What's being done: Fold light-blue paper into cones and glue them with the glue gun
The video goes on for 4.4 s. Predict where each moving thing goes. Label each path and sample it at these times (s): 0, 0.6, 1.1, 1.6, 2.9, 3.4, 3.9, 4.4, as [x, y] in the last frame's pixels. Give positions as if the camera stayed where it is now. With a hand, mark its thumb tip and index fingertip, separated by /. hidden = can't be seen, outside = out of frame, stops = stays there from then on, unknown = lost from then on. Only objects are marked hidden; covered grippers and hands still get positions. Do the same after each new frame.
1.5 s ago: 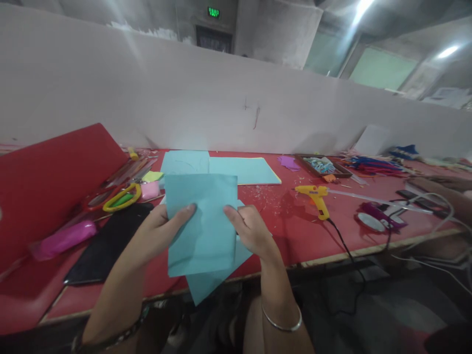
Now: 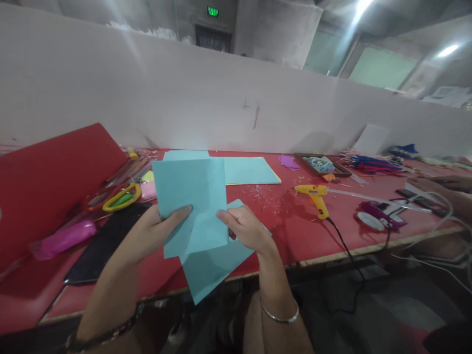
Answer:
light-blue paper sheet: [192, 206] [182, 191] [195, 192] [221, 222] [198, 257] [206, 237] [208, 248] [224, 232]
left hand: [194, 208]/[193, 213] [182, 197]/[184, 197] [199, 199]/[200, 199] [194, 206]/[204, 195] [192, 218]/[184, 234] [205, 218]/[207, 221] [206, 216]/[203, 227] [172, 206]/[170, 218]
right hand: [215, 213]/[231, 235] [215, 216]/[224, 235] [234, 197]/[231, 208] [251, 201]/[247, 207] [259, 195]/[252, 199] [214, 220]/[223, 233] [217, 215]/[234, 236] [254, 199]/[271, 221]

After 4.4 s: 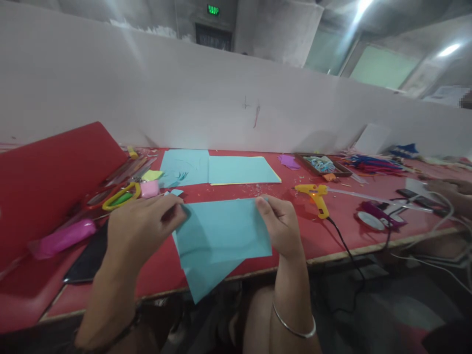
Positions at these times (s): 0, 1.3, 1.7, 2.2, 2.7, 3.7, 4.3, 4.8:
light-blue paper sheet: [223, 231] [209, 240] [208, 235] [209, 234] [215, 232] [214, 223] [213, 227] [193, 213]
left hand: [172, 205]/[170, 217] [210, 216]/[195, 237] [189, 210]/[175, 230] [190, 206]/[187, 216] [210, 209]/[210, 214] [208, 211]/[192, 231] [218, 212]/[212, 230] [160, 202]/[166, 222]
right hand: [254, 198]/[271, 221] [228, 216]/[222, 221] [251, 206]/[248, 209] [241, 200]/[234, 205] [217, 211]/[214, 220] [239, 202]/[233, 202] [221, 213]/[217, 221] [270, 194]/[263, 193]

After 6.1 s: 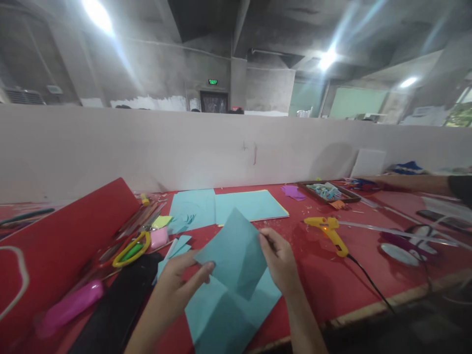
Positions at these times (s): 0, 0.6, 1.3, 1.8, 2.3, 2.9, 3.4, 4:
light-blue paper sheet: [235, 253] [204, 266] [224, 279] [227, 278] [226, 299] [225, 302] [218, 299] [249, 258]
left hand: [212, 262]/[206, 279] [224, 279]/[211, 291] [219, 281]/[210, 301] [194, 253]/[196, 228] [198, 248]/[196, 273] [198, 249]/[184, 281] [191, 245]/[177, 280] [190, 257]/[183, 274]
right hand: [261, 233]/[256, 237] [197, 325]/[205, 268] [235, 256]/[227, 263] [247, 258]/[249, 278] [245, 255]/[254, 279] [250, 248]/[263, 273] [244, 247]/[258, 273] [270, 233]/[276, 256]

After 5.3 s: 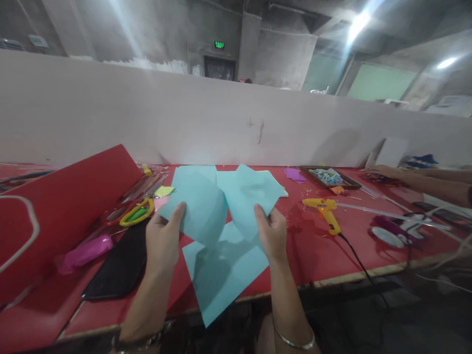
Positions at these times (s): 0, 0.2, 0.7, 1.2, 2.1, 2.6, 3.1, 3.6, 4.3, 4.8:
light-blue paper sheet: [251, 199] [252, 206] [264, 205] [264, 210] [248, 225] [183, 206] [122, 187] [162, 206] [208, 227] [217, 224]
light-blue paper piece: [198, 207] [198, 215] [189, 223] [188, 207] [213, 233] [217, 205] [162, 186] [179, 227] [203, 284] [236, 259]
light-blue rectangular paper sheet: [223, 269] [223, 269] [223, 269] [223, 269] [223, 269] [222, 264] [244, 233] [246, 165] [231, 188] [231, 188]
left hand: [184, 203]/[183, 203] [182, 204]/[179, 208] [166, 203]/[162, 209] [167, 210]/[157, 196] [208, 225]/[213, 221] [175, 210]/[176, 206] [127, 203]/[140, 194] unknown
right hand: [256, 206]/[254, 216] [267, 203]/[262, 213] [280, 201]/[274, 210] [277, 205]/[275, 200] [265, 214]/[261, 204] [223, 283]/[226, 230] [264, 246]/[258, 253] [252, 186]/[243, 178] [236, 228]/[223, 197] [237, 217]/[222, 218]

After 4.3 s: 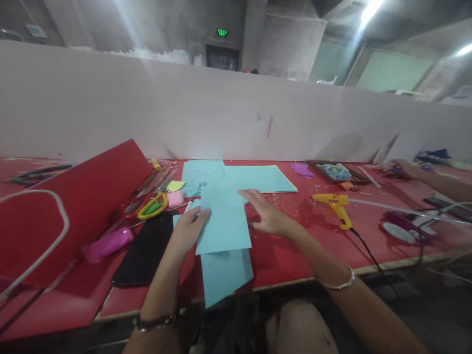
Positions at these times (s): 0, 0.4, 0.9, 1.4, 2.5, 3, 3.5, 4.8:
light-blue paper sheet: [223, 220] [230, 218] [236, 216] [237, 216] [234, 216] [234, 217] [231, 222] [253, 223]
light-blue paper piece: [226, 273] [256, 250] [256, 250] [256, 250] [256, 250] [256, 250] [256, 250] [273, 259]
left hand: [215, 210]/[214, 215] [214, 213]/[211, 206] unknown
right hand: [249, 221]/[237, 191] [249, 211]/[235, 212] [249, 214]/[240, 211] [249, 214]/[240, 211] [248, 218]/[240, 213] [249, 217]/[240, 213] [250, 220]/[240, 220] [273, 221]/[273, 225]

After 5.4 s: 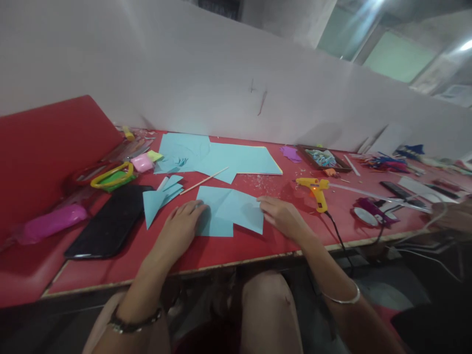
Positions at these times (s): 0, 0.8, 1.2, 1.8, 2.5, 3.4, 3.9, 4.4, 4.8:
light-blue paper sheet: [242, 210] [240, 220] [241, 223] [240, 233] [236, 231] [239, 222] [235, 219] stops
light-blue paper piece: [212, 212] [205, 204] [186, 204] stops
left hand: [196, 217]/[207, 207] [204, 219]/[205, 202] [222, 232]/[223, 213] [224, 238]/[231, 220] [233, 241]/[228, 215] [229, 236]/[227, 215] [229, 230]/[226, 214] [229, 232]/[224, 210] [227, 231]/[223, 209]
right hand: [265, 211]/[257, 212] [266, 222]/[262, 224] [251, 271]/[240, 233] [261, 240]/[255, 246] [236, 225]/[241, 226] [255, 224]/[257, 231] [234, 214]/[238, 218] [232, 209]/[235, 214] [233, 209]/[236, 212]

